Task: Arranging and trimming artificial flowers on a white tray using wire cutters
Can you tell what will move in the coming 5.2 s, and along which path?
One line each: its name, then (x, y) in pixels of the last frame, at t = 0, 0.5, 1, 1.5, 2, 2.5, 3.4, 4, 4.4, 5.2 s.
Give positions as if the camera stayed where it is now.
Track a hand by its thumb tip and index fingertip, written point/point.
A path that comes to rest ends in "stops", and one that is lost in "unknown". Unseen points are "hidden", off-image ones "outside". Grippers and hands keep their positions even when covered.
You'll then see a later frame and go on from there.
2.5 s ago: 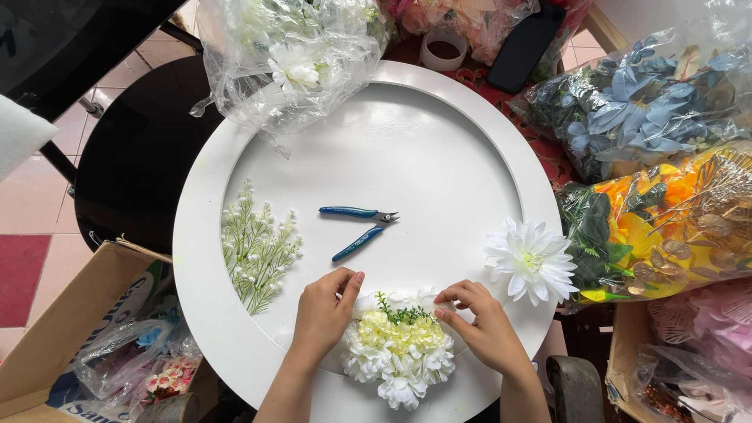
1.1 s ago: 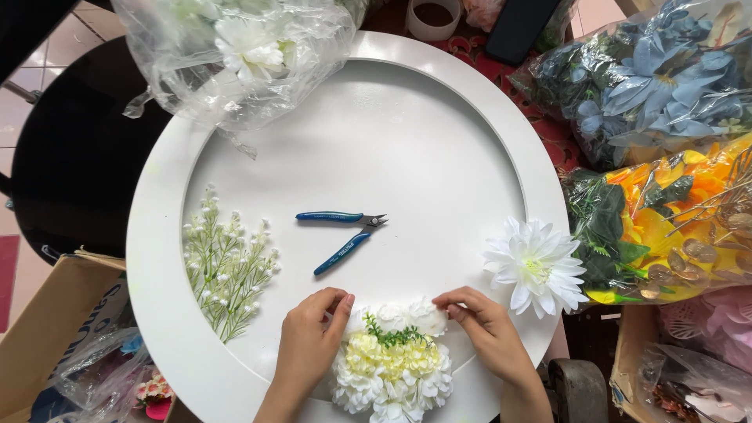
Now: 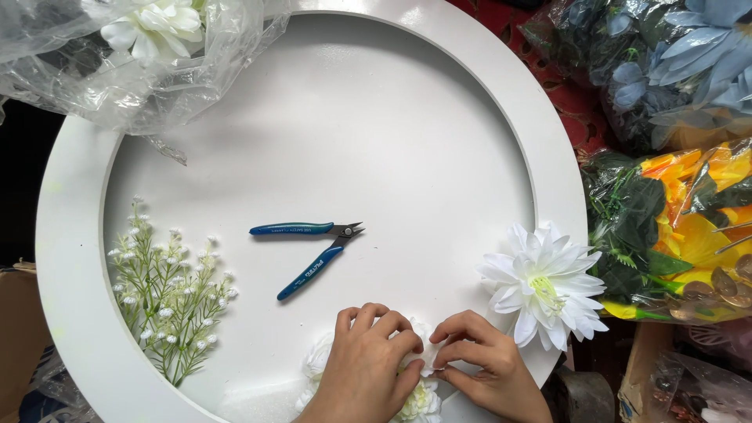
small white artificial rose: (422, 336) (421, 352) (419, 359) (415, 346) (411, 339) (400, 289) (361, 249) (389, 285) (382, 282) (371, 268)
left hand: (420, 361)/(420, 351) (409, 353)/(411, 347) (399, 351)/(414, 354) (401, 338)/(405, 339) (403, 351)/(398, 349) (392, 312)/(383, 312) (344, 292)/(338, 292) (337, 364)/(366, 369) (363, 334)/(363, 348) (365, 311)/(350, 320)
right hand: (437, 363)/(438, 368) (428, 370)/(432, 380) (429, 372)/(429, 385) (423, 375)/(429, 387) (424, 374)/(428, 384) (440, 343)/(443, 311) (380, 269)/(369, 268) (392, 277)/(389, 268) (394, 276)/(387, 273) (395, 264)/(380, 277)

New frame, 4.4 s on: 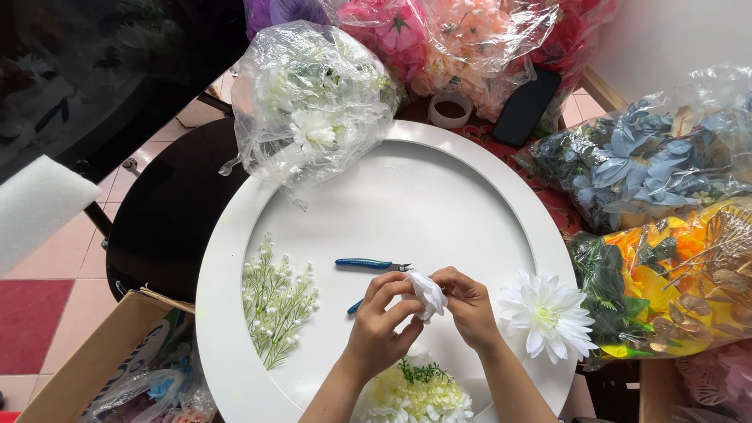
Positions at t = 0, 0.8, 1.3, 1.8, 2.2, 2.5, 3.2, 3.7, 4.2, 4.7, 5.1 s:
small white artificial rose: (427, 295) (419, 287) (411, 280) (403, 280) (408, 275) (402, 278) (402, 282) (399, 276) (401, 277) (389, 286) (422, 295)
left hand: (419, 308)/(421, 310) (419, 299)/(408, 305) (408, 288)/(410, 285) (389, 285)/(395, 286) (401, 281)/(399, 271) (415, 282)/(406, 274) (408, 286)/(398, 288) (399, 281)/(393, 285) (401, 279)/(397, 284) (386, 272)/(383, 279) (428, 299)/(429, 281)
right hand: (435, 292)/(430, 286) (436, 281)/(425, 292) (427, 286)/(422, 279) (415, 291)/(410, 301) (423, 287)/(411, 291) (412, 296)/(404, 300) (416, 290)/(415, 298) (413, 293)/(408, 301) (416, 291)/(413, 303) (417, 293)/(415, 288) (447, 278)/(442, 278)

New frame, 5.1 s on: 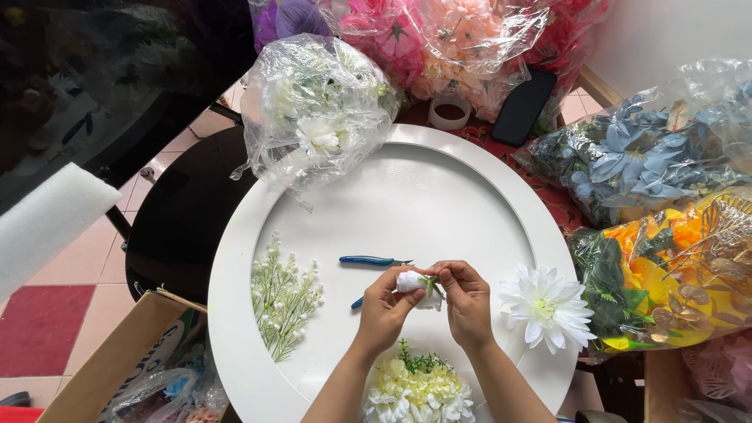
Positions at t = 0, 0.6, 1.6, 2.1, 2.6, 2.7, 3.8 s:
left hand: (424, 291)/(425, 274) (414, 288)/(406, 299) (419, 291)/(407, 300) (417, 288)/(417, 295) (415, 289)/(405, 279) (409, 284)/(402, 282) (412, 289)/(400, 283)
right hand: (443, 272)/(438, 272) (437, 266)/(430, 270) (428, 271)/(425, 275) (435, 268)/(432, 265) (424, 276)/(419, 273) (420, 279)/(416, 276) (421, 279)/(414, 278)

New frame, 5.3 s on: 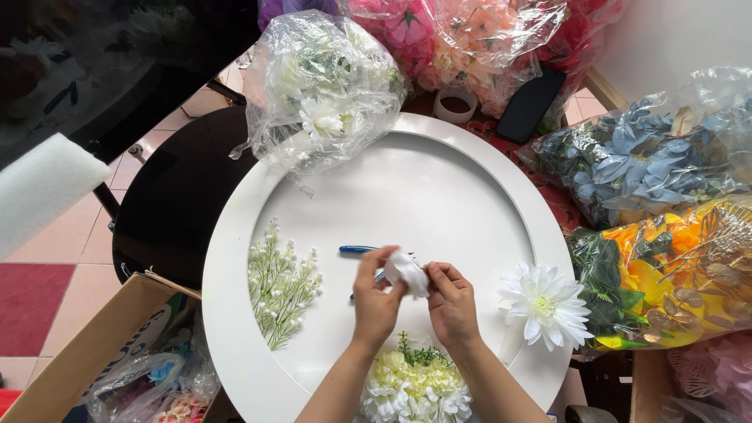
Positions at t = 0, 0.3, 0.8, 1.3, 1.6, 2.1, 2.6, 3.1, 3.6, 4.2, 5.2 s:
small white artificial rose: (407, 273) (400, 267) (413, 261) (431, 266) (435, 268) (427, 274) (424, 276) (441, 282) (439, 282) (431, 293) (444, 305)
left hand: (410, 276)/(400, 248) (385, 260)/(395, 257) (416, 274)/(418, 280) (427, 285)/(434, 262) (428, 288)/(439, 270) (436, 300)/(432, 283) (420, 283)/(419, 278) (424, 296)/(433, 292) (426, 293)/(430, 274) (414, 293)/(414, 301) (441, 309)/(423, 313)
right hand: (433, 265)/(429, 268) (423, 271)/(422, 270) (428, 275)/(424, 278) (427, 280)/(424, 277) (431, 278)/(430, 269) (435, 283)/(431, 280) (433, 281)/(433, 276) (431, 284)/(440, 278) (435, 290)/(438, 283) (426, 300)/(430, 294) (423, 288)/(421, 279)

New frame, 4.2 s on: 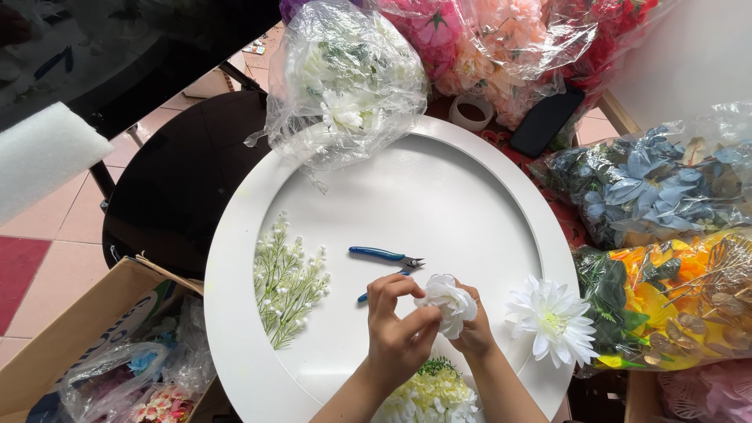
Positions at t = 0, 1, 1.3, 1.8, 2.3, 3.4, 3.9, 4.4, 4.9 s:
small white artificial rose: (448, 304) (459, 317) (456, 316) (421, 286) (410, 287) (412, 290) stops
left hand: (436, 306)/(437, 314) (463, 323)/(444, 327) (448, 316)/(442, 318) (403, 292)/(415, 292) (389, 295)/(402, 301) (409, 297)/(416, 288) (412, 299)/(414, 289) (419, 301)/(420, 292) (412, 295)/(415, 291)
right hand: (437, 310)/(441, 304) (433, 297)/(432, 288) (432, 300)/(428, 291) (439, 289)/(433, 286) (435, 287)/(430, 290) (434, 287)/(429, 290) (439, 286)/(435, 289) (436, 289)/(432, 298) (441, 287)/(438, 292)

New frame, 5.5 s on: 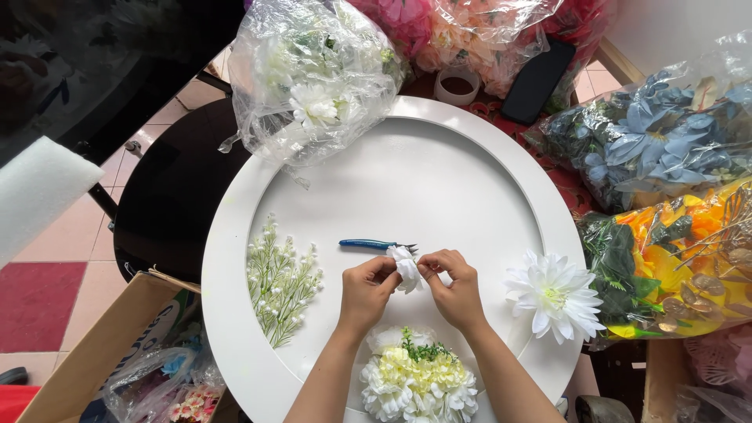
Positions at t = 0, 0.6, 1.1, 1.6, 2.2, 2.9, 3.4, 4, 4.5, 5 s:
small white artificial rose: (404, 268) (405, 259) (415, 258) (438, 253) (423, 266) (426, 266) (433, 265) (425, 264) (419, 270) (417, 261)
short thin wire stem: hidden hidden (391, 258) (404, 297) stops
left hand: (404, 270)/(404, 268) (403, 267)/(403, 268) (390, 259)/(391, 261) (398, 277)/(401, 268) (404, 264)/(409, 261) (405, 261)/(410, 261) (415, 265)/(419, 267) (405, 260)/(411, 259) (408, 263)/(415, 267) (420, 277)/(417, 253)
right hand: (419, 265)/(417, 267) (418, 263)/(415, 256) (431, 255)/(427, 246) (447, 252)/(441, 237) (427, 263)/(442, 259) (422, 270)/(419, 257) (427, 265)/(421, 261) (422, 268)/(421, 257) (418, 272)/(419, 270) (423, 267)/(429, 263)

